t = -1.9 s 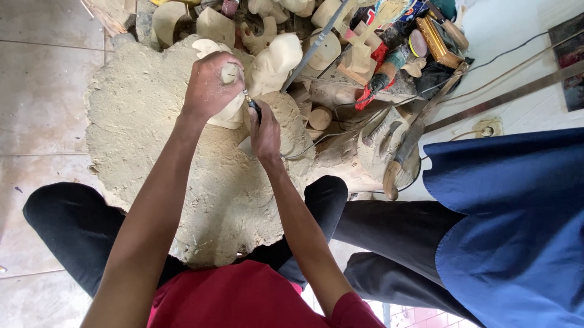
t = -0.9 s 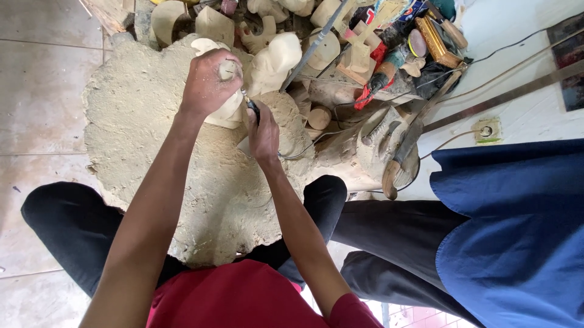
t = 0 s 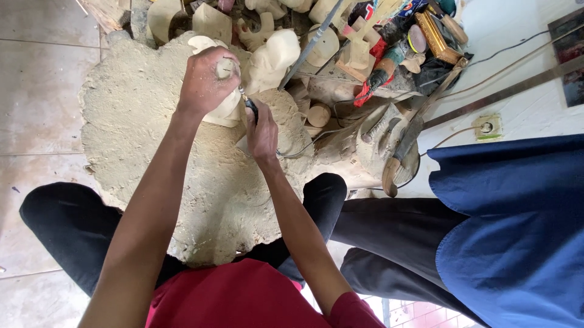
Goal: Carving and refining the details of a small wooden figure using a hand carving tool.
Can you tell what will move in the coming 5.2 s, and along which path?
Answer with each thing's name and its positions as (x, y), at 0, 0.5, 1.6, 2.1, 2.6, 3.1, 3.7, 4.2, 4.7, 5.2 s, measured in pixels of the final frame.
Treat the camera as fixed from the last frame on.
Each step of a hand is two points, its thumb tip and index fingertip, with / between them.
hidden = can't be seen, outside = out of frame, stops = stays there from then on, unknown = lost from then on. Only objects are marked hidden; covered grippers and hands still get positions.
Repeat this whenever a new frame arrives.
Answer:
small pale wooden figure: (224, 76) (224, 75) (225, 77) (225, 79) (226, 78) (225, 77) (226, 78) (225, 80) (231, 83) (233, 88)
black rotary carving tool: (251, 107) (248, 110) (249, 110) (254, 106) (253, 107) (251, 109) (253, 105) (253, 109) (273, 104) (262, 104)
left hand: (233, 72)/(239, 67) (233, 70)/(239, 67) (234, 74)/(240, 70) (235, 73)/(241, 71) (236, 72)/(241, 69) (234, 73)/(241, 69) (236, 73)/(241, 68) (239, 78)/(240, 64) (249, 104)/(233, 58) (247, 108)/(231, 65)
right hand: (249, 112)/(252, 99) (247, 116)/(250, 104) (247, 115)/(249, 103) (251, 108)/(254, 99) (251, 111)/(254, 102) (250, 114)/(251, 105) (252, 109)/(254, 103) (253, 111)/(256, 100) (267, 105)/(273, 93) (258, 103)/(258, 102)

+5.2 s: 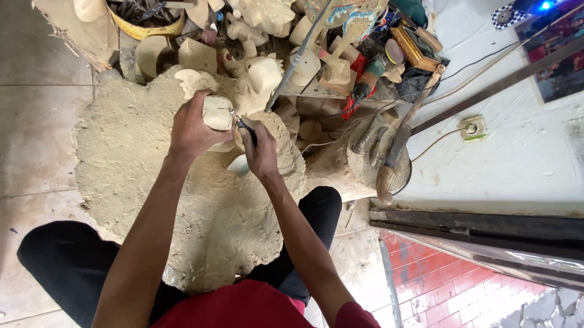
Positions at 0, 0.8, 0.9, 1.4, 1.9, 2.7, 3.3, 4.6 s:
left hand: (233, 133)/(214, 95) (232, 134)/(213, 93) (232, 134)/(214, 92) (231, 134)/(213, 94) (231, 133)/(213, 94) (232, 131)/(214, 90) (231, 131)/(214, 90) (224, 121)/(200, 89)

